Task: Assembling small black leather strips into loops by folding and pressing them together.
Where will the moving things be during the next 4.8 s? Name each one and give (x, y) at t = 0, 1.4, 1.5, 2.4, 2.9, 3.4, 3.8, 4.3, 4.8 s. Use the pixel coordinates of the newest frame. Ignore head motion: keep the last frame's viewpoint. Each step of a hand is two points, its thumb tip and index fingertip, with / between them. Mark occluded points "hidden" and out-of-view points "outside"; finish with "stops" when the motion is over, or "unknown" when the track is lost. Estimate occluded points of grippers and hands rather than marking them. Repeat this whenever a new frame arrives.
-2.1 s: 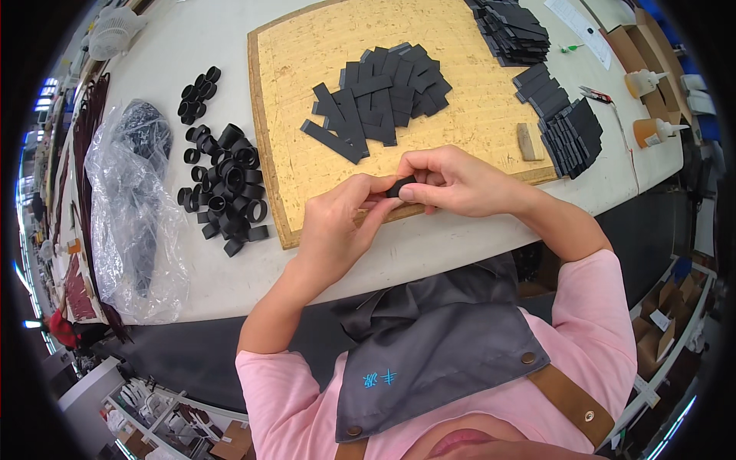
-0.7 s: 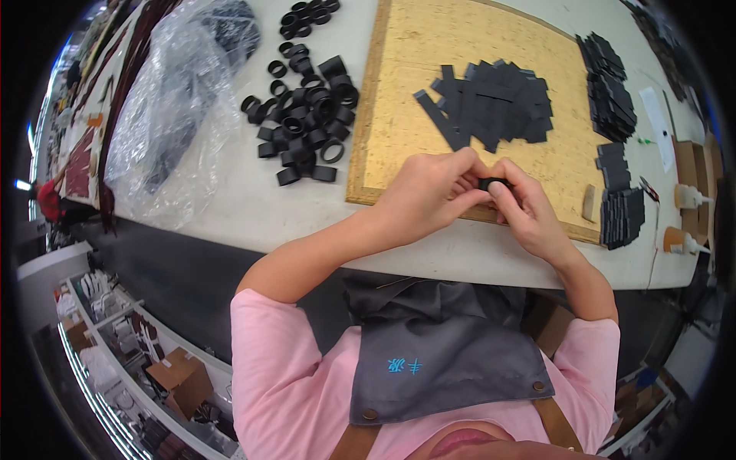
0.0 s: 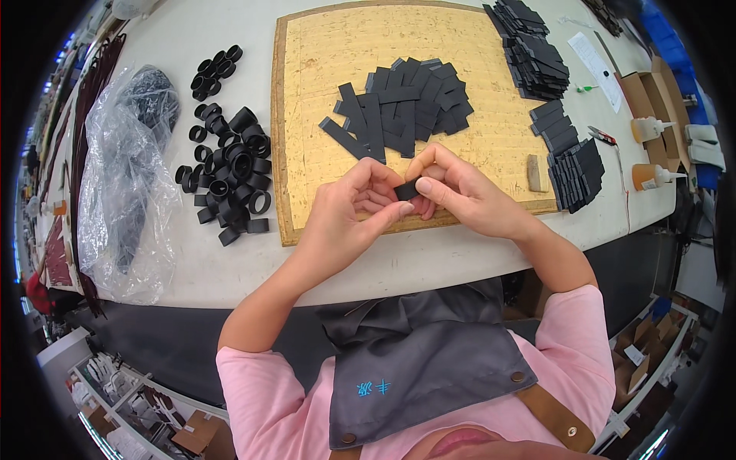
black leather loop: (407, 190) hidden hidden (274, 154) stops
black leather strip: (344, 138) (353, 146) (354, 148) (395, 175) (413, 192) (405, 194) (400, 189) stops
left hand: (407, 203)/(397, 189) (310, 153)/(310, 125) (334, 151)/(343, 121) (394, 187)/(403, 158) (394, 204)/(396, 193) (396, 190)/(392, 192) (392, 186)/(385, 186) unknown
right hand: (420, 180)/(413, 184) (397, 133)/(376, 126) (393, 131)/(371, 124) (419, 172)/(426, 180) (414, 200)/(415, 183) (415, 197)/(411, 197) (411, 186)/(413, 181) stops

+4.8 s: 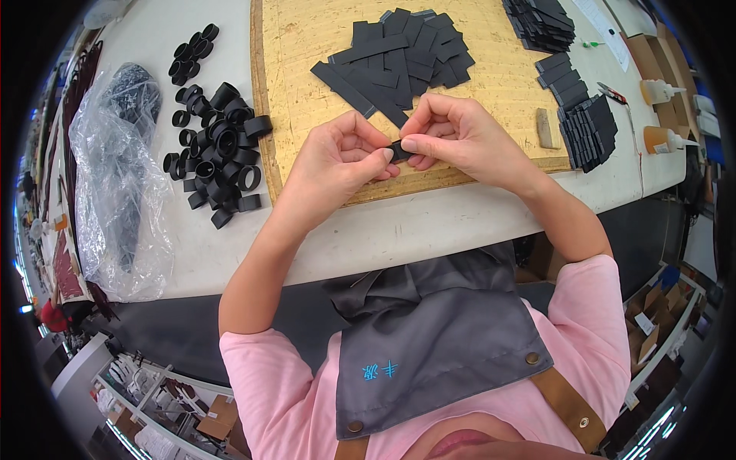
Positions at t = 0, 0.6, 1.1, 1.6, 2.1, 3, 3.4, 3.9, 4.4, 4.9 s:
left hand: (389, 150)/(381, 148) (389, 150)/(385, 146) (389, 157)/(385, 150) (385, 167)/(388, 155) (383, 166)/(391, 152) (400, 166)/(388, 149) (401, 167)/(390, 148) (401, 171)/(398, 152) stops
right hand: (406, 142)/(411, 140) (406, 144)/(414, 143) (413, 154)/(419, 149) (411, 162)/(413, 145) (414, 160)/(412, 147) (422, 159)/(410, 138) (419, 160)/(409, 140) (421, 149)/(414, 161) (410, 148)/(415, 164) (413, 163)/(410, 167)

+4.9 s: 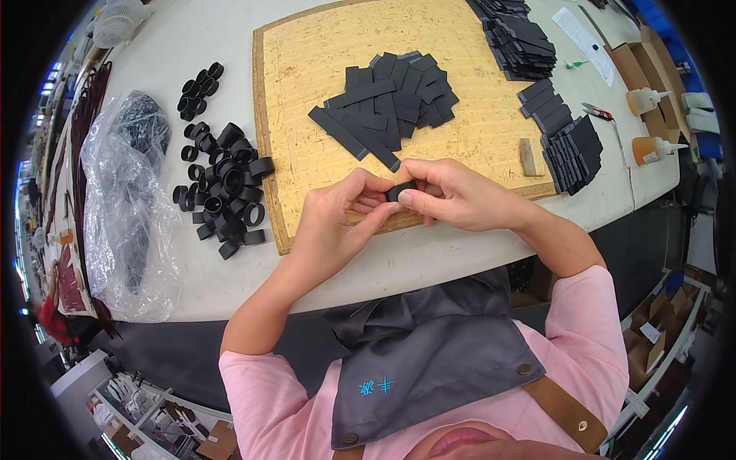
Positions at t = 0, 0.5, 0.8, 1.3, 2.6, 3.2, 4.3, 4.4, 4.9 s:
black leather strip: (368, 140) (368, 140) (368, 140) (368, 140) (350, 143) (413, 218) (392, 194) stops
left hand: (395, 207)/(388, 192) (398, 199)/(390, 184) (394, 200)/(383, 185) (393, 203)/(393, 200) (324, 146)/(323, 134) (403, 220)/(412, 206) (384, 193)/(377, 191) stops
right hand: (401, 199)/(400, 202) (399, 177)/(408, 189) (407, 168)/(401, 180) (399, 186)/(401, 181) (391, 149)/(388, 137) (397, 194)/(394, 190) (404, 195)/(401, 191) (401, 190)/(401, 186) (399, 183)/(404, 181)

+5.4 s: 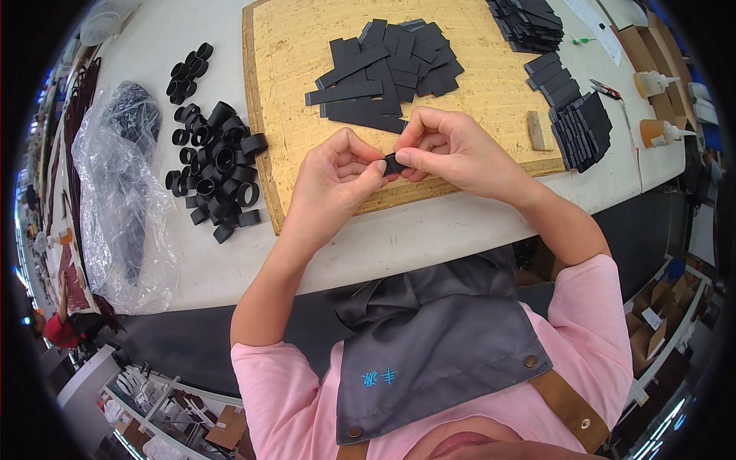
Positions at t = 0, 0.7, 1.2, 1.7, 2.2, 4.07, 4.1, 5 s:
left hand: (381, 162)/(378, 160) (382, 162)/(378, 160) (382, 185)/(386, 170) (381, 181)/(387, 168) (395, 184)/(390, 160) (399, 186)/(396, 164) (399, 184)/(396, 163) (395, 182)/(390, 160)
right hand: (401, 156)/(407, 156) (399, 155)/(407, 155) (411, 175)/(416, 163) (408, 176)/(405, 163) (413, 166)/(408, 159) (408, 179)/(413, 182) (407, 176)/(413, 180) (413, 175)/(412, 173)

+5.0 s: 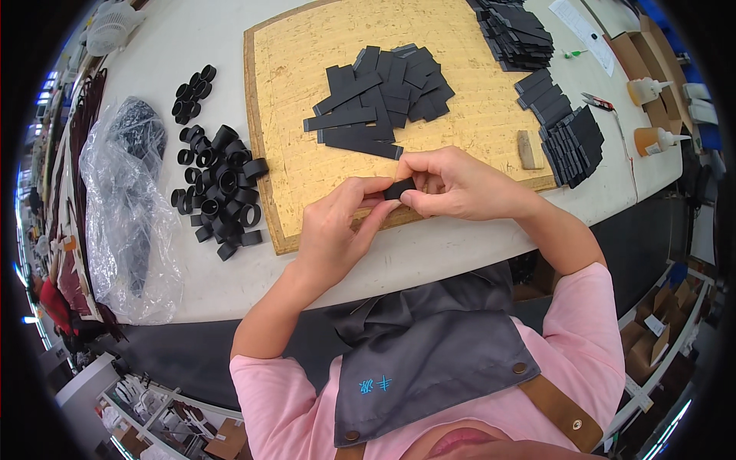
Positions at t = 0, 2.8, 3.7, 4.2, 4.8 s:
black leather strip: (399, 189) hidden (269, 199) stops
black leather strip: (363, 146) (363, 146) (367, 154) (369, 169) (388, 169)
left hand: (389, 206)/(384, 185) (240, 181)/(228, 171) (374, 162)/(374, 153) (359, 169)/(355, 162) (368, 180)/(363, 177)
right hand: (406, 199)/(406, 196) (525, 436)/outside (504, 459)/outside (402, 181)/(402, 164) (415, 146)/(411, 168)

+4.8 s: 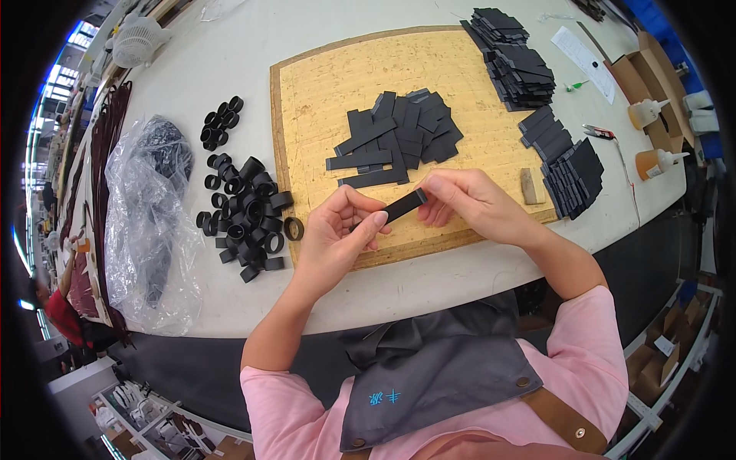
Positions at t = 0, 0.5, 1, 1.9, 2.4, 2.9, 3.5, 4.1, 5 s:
black leather strip: (403, 206) (408, 257) (407, 230) (406, 221) stops
left hand: (384, 216)/(380, 213) (406, 266)/(412, 256) (397, 223)/(398, 218) (395, 219)/(391, 218) (394, 219)/(391, 219) (395, 219)/(391, 219) (392, 227)/(392, 219) (388, 235)/(396, 221) (399, 232)/(391, 215)
right hand: (427, 186)/(423, 205) (413, 253)/(404, 240) (416, 232)/(402, 228) (413, 213)/(415, 211) (410, 215)/(416, 213) (409, 214)/(415, 214) (416, 221)/(418, 213) (411, 230)/(411, 218) (416, 227)/(406, 209)

